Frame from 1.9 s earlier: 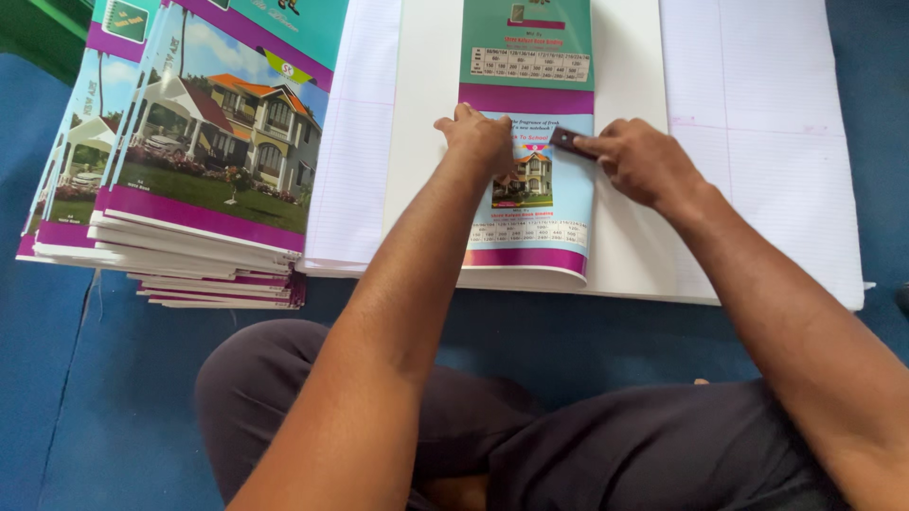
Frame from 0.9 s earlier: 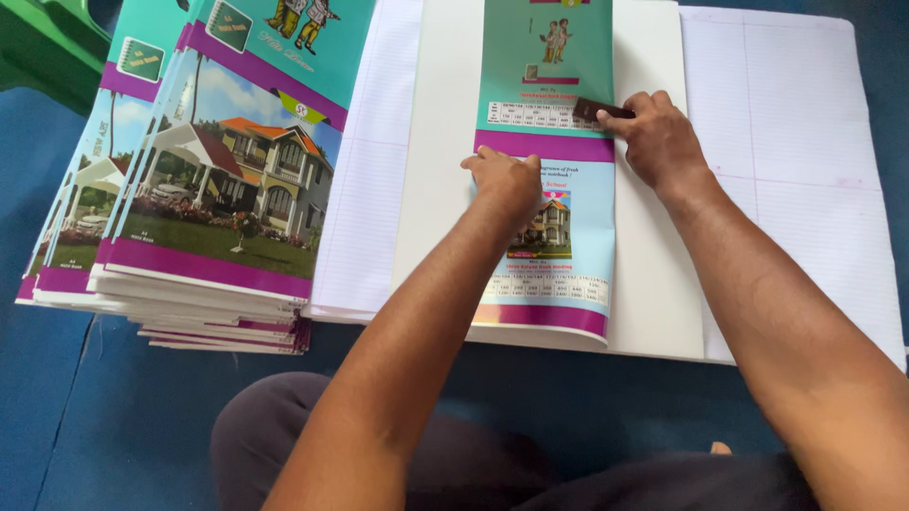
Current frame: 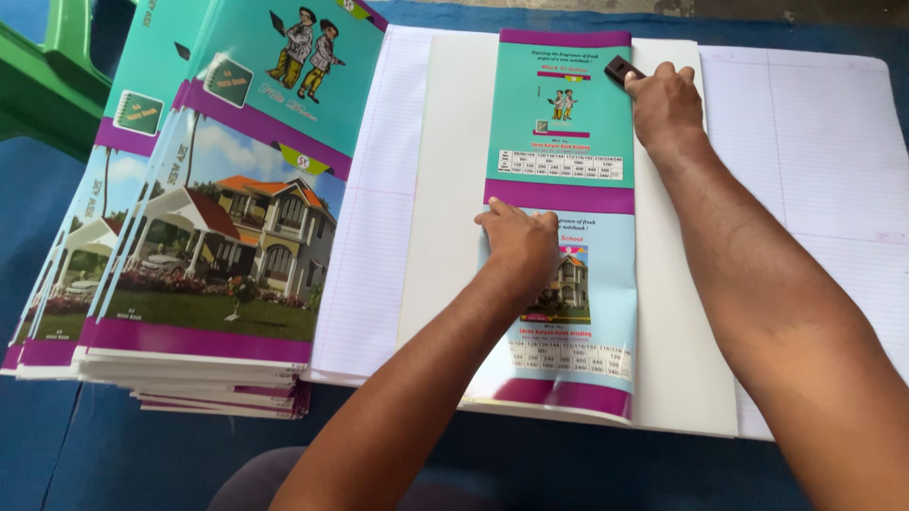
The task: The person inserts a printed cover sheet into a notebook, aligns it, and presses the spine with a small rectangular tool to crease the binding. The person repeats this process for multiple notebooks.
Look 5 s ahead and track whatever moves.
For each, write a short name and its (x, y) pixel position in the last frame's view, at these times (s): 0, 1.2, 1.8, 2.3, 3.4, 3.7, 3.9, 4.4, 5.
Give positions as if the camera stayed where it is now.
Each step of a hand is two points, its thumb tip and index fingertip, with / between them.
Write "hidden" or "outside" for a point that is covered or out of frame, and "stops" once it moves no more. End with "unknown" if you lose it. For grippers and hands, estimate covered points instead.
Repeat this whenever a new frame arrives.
dark brown rectangular creasing tool: (626, 75) (626, 88) (617, 127) (608, 156) (604, 244) (597, 265) (591, 287) (585, 312) (586, 316)
teal and purple printed notebook cover: (560, 204) (564, 201) (559, 178) (554, 165) (551, 152) (549, 151) (547, 151) (545, 145) (541, 141)
left hand: (545, 258)/(538, 213) (561, 256)/(539, 214) (545, 237)/(534, 200) (530, 224)/(531, 171) (526, 204)/(527, 161) (523, 219)/(526, 160) (519, 217)/(523, 160) (520, 186)/(509, 157) (515, 203)/(509, 182)
right hand: (622, 77)/(630, 88) (639, 115)/(627, 90) (631, 148)/(620, 119) (632, 177)/(607, 148) (639, 256)/(603, 236) (635, 274)/(598, 259) (636, 293)/(594, 279) (631, 315)/(593, 298) (622, 312)/(591, 290)

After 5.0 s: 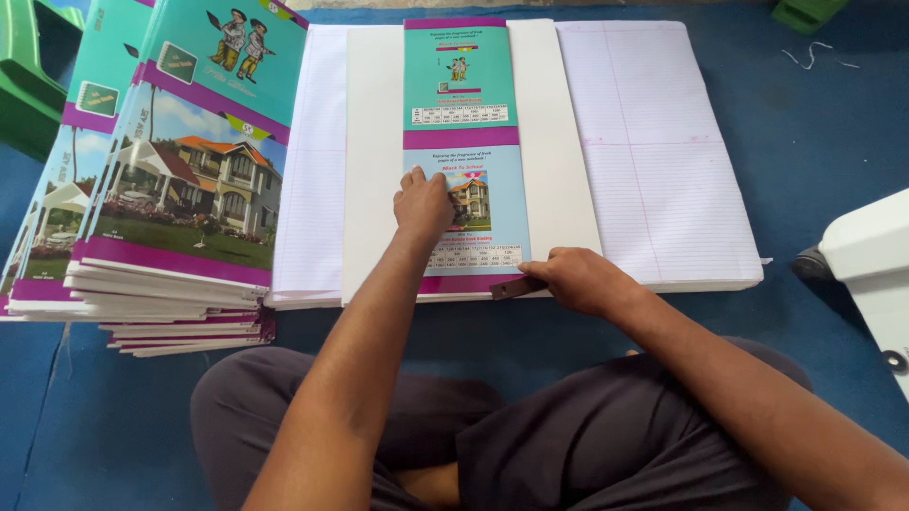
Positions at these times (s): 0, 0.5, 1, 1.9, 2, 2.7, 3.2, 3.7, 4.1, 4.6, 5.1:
dark brown rectangular creasing tool: (518, 287) (516, 267) (585, 195) (628, 191) (631, 196) (642, 208) stops
teal and purple printed notebook cover: (462, 143) (458, 142) (456, 144) (453, 147) (452, 146) (452, 147) (449, 147) (436, 114) (393, 153) (283, 136) (228, 128)
left hand: (447, 201)/(439, 183) (446, 201)/(438, 194) (467, 202)/(465, 184) (535, 228)/(490, 180) (533, 226)/(490, 177) (519, 220)/(491, 172) (508, 199)/(508, 194) (462, 161)/(466, 160) (385, 115)/(391, 109) (251, 108)/(254, 73) (164, 132)/(176, 96)
right hand: (549, 279)/(521, 265) (545, 272)/(515, 243) (601, 216)/(596, 174) (591, 207)/(601, 207) (574, 213)/(585, 219) (564, 222)/(585, 220) (567, 220)/(589, 213) (569, 216)/(593, 208) (572, 212)/(596, 192) (579, 215)/(596, 198) (580, 217)/(599, 200)

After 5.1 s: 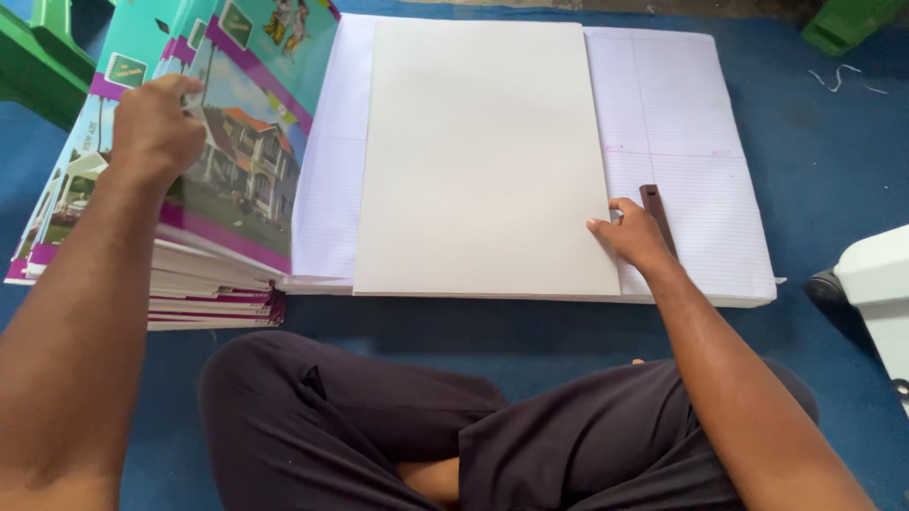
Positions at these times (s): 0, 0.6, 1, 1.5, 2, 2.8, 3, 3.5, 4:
teal and purple printed notebook cover: (249, 114) (235, 113) (226, 113) stops
teal and purple printed notebook cover: (483, 153) (483, 153) (483, 153) (487, 154) (495, 148) (502, 139) (514, 140) (535, 140) (534, 142)
left hand: (186, 114)/(200, 79) (194, 133)/(173, 94) (316, 159)/(306, 135) (398, 216)/(368, 200) (399, 214)/(372, 202) (379, 198)/(367, 182) (393, 204)/(381, 185) (421, 204)/(410, 182) (435, 206)/(425, 185)
right hand: (589, 224)/(609, 209) (593, 228)/(608, 211) (596, 228)/(608, 209) (596, 227)/(606, 216) (607, 212)/(620, 192) (627, 195)/(630, 173) (635, 190)/(636, 170) (660, 166)/(654, 157) (629, 169)/(642, 146)

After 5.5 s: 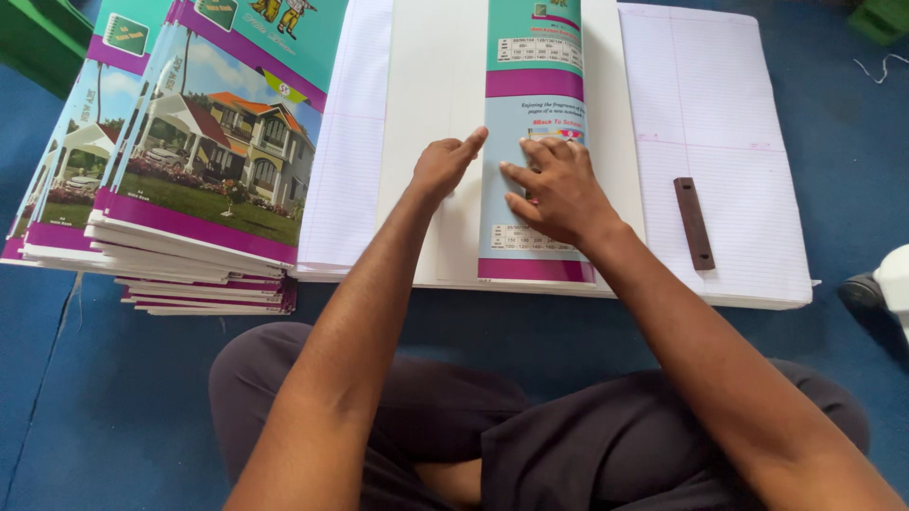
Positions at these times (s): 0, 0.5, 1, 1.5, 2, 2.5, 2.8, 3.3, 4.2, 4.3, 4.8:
teal and purple printed notebook cover: (535, 106) (522, 108) (524, 112) (520, 124) (517, 130) (518, 130) (519, 132) (518, 134) (514, 145) stops
left hand: (482, 132)/(472, 162) (475, 149)/(470, 164) (474, 150)/(468, 162) (465, 167)/(432, 149) (446, 165)/(435, 151) (447, 166)/(441, 155) (449, 167)/(443, 156) (500, 189)/(484, 162) (484, 184)/(482, 154) (486, 185)/(491, 143) (499, 205)/(494, 172)
right hand: (510, 198)/(506, 166) (514, 162)/(514, 138) (535, 126)/(563, 82) (521, 136)/(548, 91) (515, 142)/(542, 97) (515, 144)/(542, 100) (515, 147)/(541, 103) (514, 146)/(537, 108) (533, 149)/(561, 107) (532, 150)/(561, 109) (528, 153)/(557, 114)

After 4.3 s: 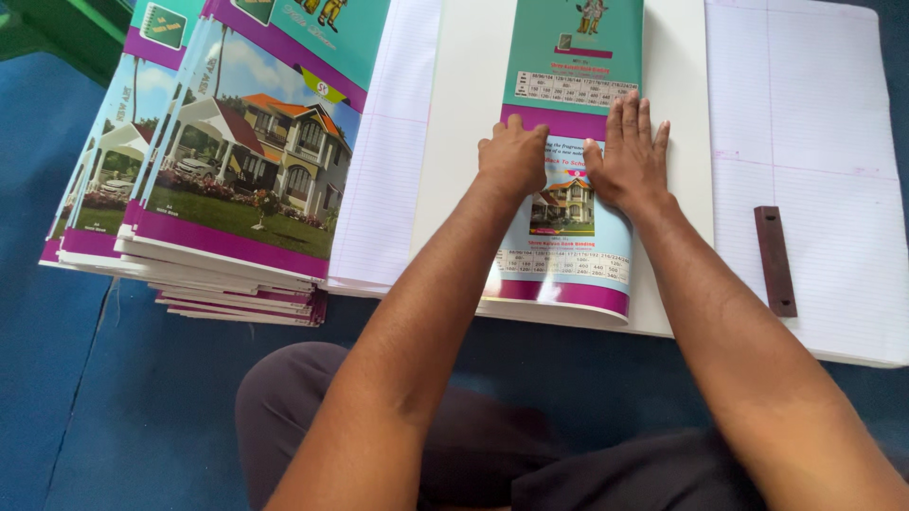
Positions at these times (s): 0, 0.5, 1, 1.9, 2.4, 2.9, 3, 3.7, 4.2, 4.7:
dark brown rectangular creasing tool: (774, 261) (774, 261) (774, 261) (766, 248) (763, 200) (640, 158) (629, 159) (622, 156) (627, 111) (632, 76)
left hand: (535, 177)/(543, 132) (547, 198)/(543, 163) (544, 206)/(546, 157) (538, 190)/(542, 135) (542, 189)/(544, 135) (543, 193)/(544, 138) (545, 189)/(544, 141) (537, 201)/(558, 141) (548, 196)/(561, 145) (545, 219)/(561, 164)
right hand: (587, 141)/(622, 96) (583, 144)/(618, 102) (636, 129)/(635, 115) (752, 252)/(762, 244) (750, 206)/(754, 196) (651, 168)/(625, 144) (640, 171)/(614, 149) (631, 167)/(609, 158) (639, 128)/(620, 123) (637, 99)/(629, 102)

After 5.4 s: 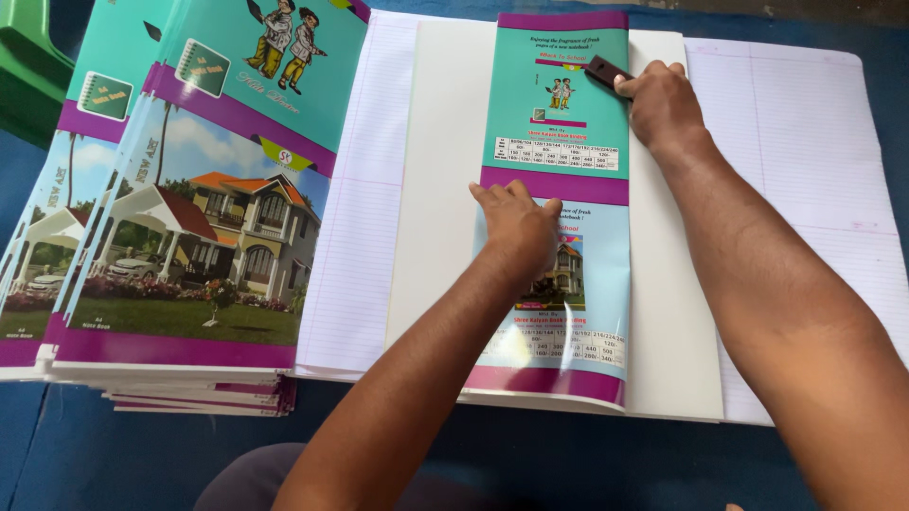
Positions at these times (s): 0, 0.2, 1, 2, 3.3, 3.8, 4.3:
dark brown rectangular creasing tool: (611, 77) (614, 66) (626, 42) (611, 95) (599, 174) (593, 201) (586, 231)
teal and purple printed notebook cover: (555, 194) (557, 198) (561, 208) (556, 184) (545, 151) (542, 147) (539, 145)
left hand: (534, 265)/(549, 206) (538, 257)/(551, 210) (543, 262)/(553, 222) (539, 250)/(549, 196) (518, 221)/(503, 159) (518, 216)/(502, 152) (511, 210)/(499, 150)
right hand: (617, 87)/(618, 89) (620, 72)/(621, 77) (633, 52)/(630, 50) (634, 119)/(620, 91) (633, 185)/(602, 162) (634, 220)/(597, 193) (627, 249)/(593, 224)

